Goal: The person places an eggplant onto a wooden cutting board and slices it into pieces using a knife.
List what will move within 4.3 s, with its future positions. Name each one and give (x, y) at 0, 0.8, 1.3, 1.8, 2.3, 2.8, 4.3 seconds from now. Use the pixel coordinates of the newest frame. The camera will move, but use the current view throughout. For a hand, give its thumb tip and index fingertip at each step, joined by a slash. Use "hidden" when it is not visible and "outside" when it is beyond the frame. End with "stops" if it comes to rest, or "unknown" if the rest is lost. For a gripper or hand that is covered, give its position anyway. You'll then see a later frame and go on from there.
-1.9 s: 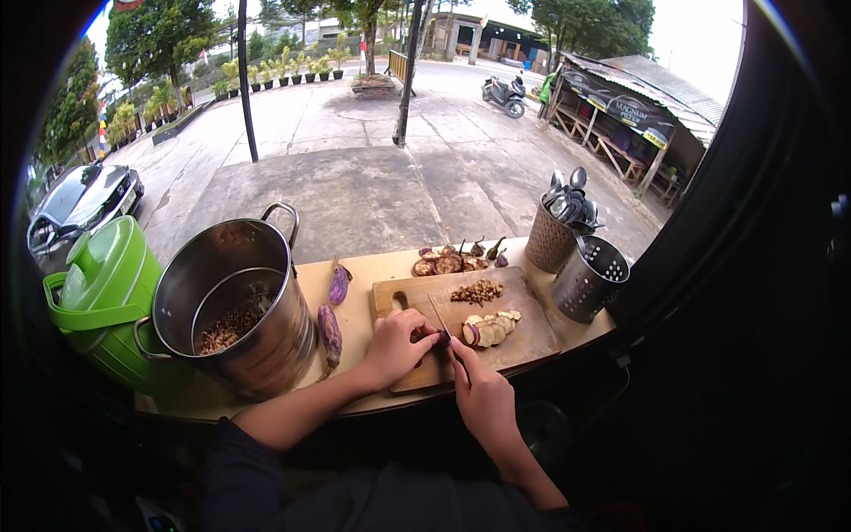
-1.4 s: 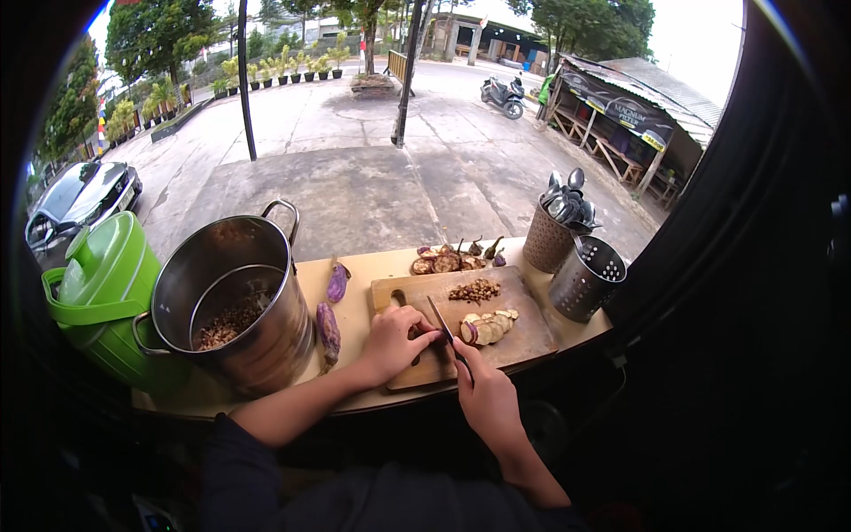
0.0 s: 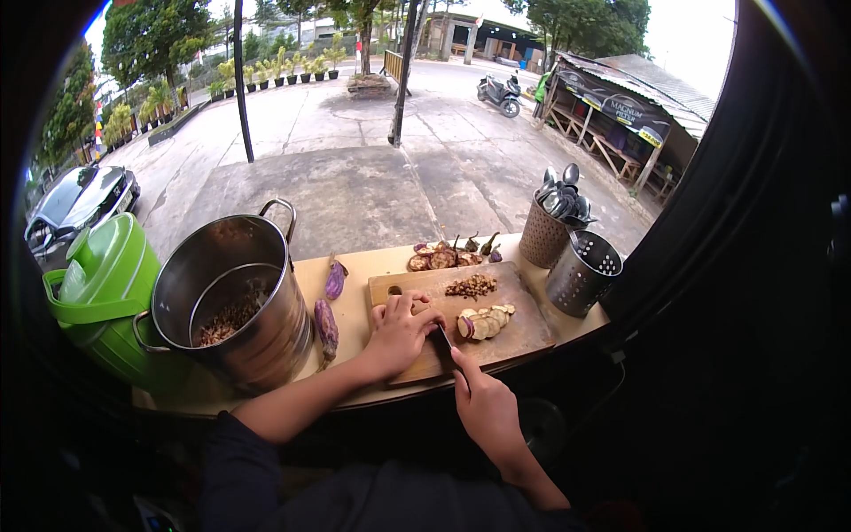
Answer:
black-handled kitchen knife: (445, 348) (462, 356) (468, 346) (473, 355) (470, 358) (469, 359) (438, 326)
left hand: (433, 329)/(439, 325) (433, 324)/(430, 311) (433, 333)/(420, 324) (435, 337)/(421, 328) (443, 351)/(442, 320) (432, 339)/(421, 325) (431, 337)/(420, 340)
right hand: (457, 377)/(457, 352) (473, 378)/(473, 358) (480, 375)/(479, 347) (481, 380)/(480, 351) (485, 386)/(479, 360) (487, 390)/(485, 362) (454, 349)/(448, 324)

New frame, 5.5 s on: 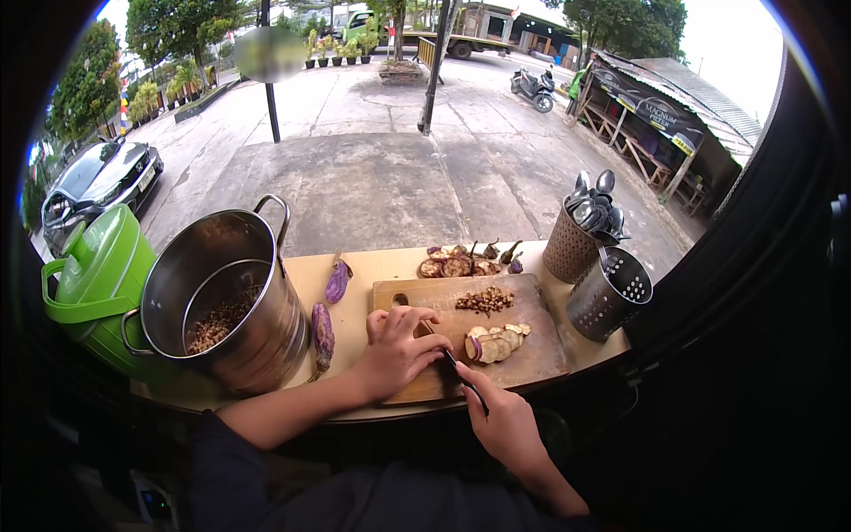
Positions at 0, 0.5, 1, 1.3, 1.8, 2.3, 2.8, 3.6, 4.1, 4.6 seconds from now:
black-handled kitchen knife: (449, 364) (473, 386) (483, 390) (476, 391) (472, 389) (453, 361) (433, 339) (459, 383) (452, 368) (457, 376)
left hand: (438, 357)/(445, 349) (439, 359)/(443, 349) (439, 358)/(424, 344) (435, 356)/(420, 354) (433, 357)/(420, 356) (432, 358)/(422, 356) (430, 358)/(422, 355) (436, 358)/(447, 349) (433, 355)/(444, 351) (434, 354)/(440, 346)
right hand: (468, 394)/(463, 368) (494, 420)/(490, 393) (497, 421)/(497, 393) (492, 423)/(490, 394) (483, 423)/(483, 393) (467, 392)/(463, 366) (447, 363)/(444, 338) (476, 416)/(474, 384) (466, 401)/(464, 369) (473, 409)/(469, 381)

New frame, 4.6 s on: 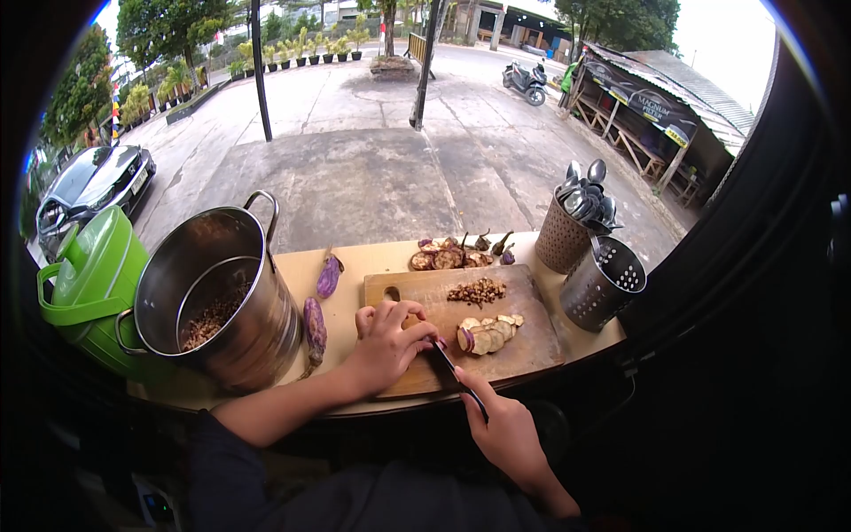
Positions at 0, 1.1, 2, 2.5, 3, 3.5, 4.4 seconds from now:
black-handled kitchen knife: (449, 368) (462, 382) (436, 350) (444, 367) (441, 363) (441, 362) (462, 384)
left hand: (426, 346)/(431, 338) (423, 347)/(410, 345) (424, 351)/(411, 348) (426, 350)/(433, 341) (423, 350)/(433, 334) (422, 348)/(429, 335) (423, 349)/(418, 337)
right hand: (466, 401)/(462, 372) (478, 416)/(477, 386) (448, 381)/(447, 352) (459, 403)/(456, 370) (451, 388)/(448, 355) (452, 390)/(450, 358) (477, 422)/(476, 390)

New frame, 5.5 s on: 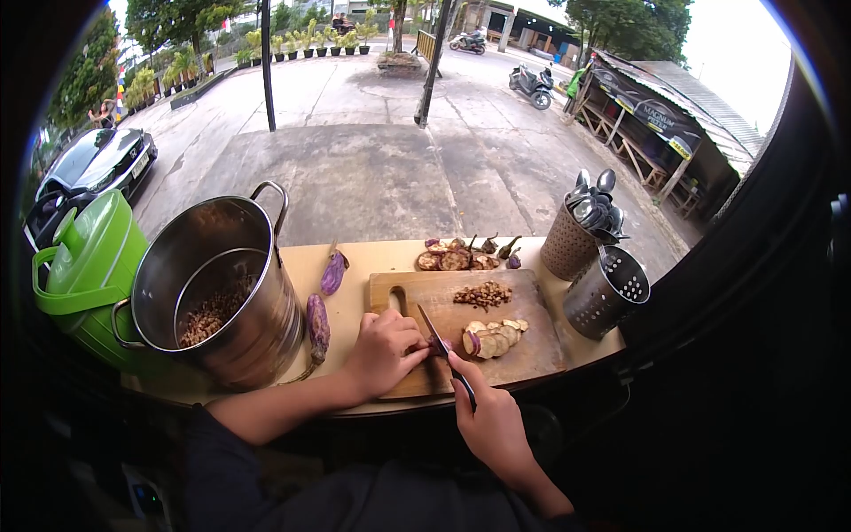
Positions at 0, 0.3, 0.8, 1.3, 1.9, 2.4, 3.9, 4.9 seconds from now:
black-handled kitchen knife: (444, 354) (438, 342) (446, 355) (461, 378) (447, 354) (454, 368) (455, 383) (477, 401)
left hand: (426, 355)/(419, 351) (427, 356)/(420, 351) (426, 353)/(417, 349) (425, 353)/(418, 348) (425, 354)/(420, 350) (424, 354)/(417, 350) (431, 351)/(439, 342) (420, 345)/(426, 325)
right hand: (454, 387)/(455, 355) (448, 371)/(447, 343) (457, 388)/(455, 357) (473, 411)/(472, 381) (458, 382)/(456, 357) (465, 402)/(464, 372) (471, 418)/(469, 384) (495, 435)/(493, 404)

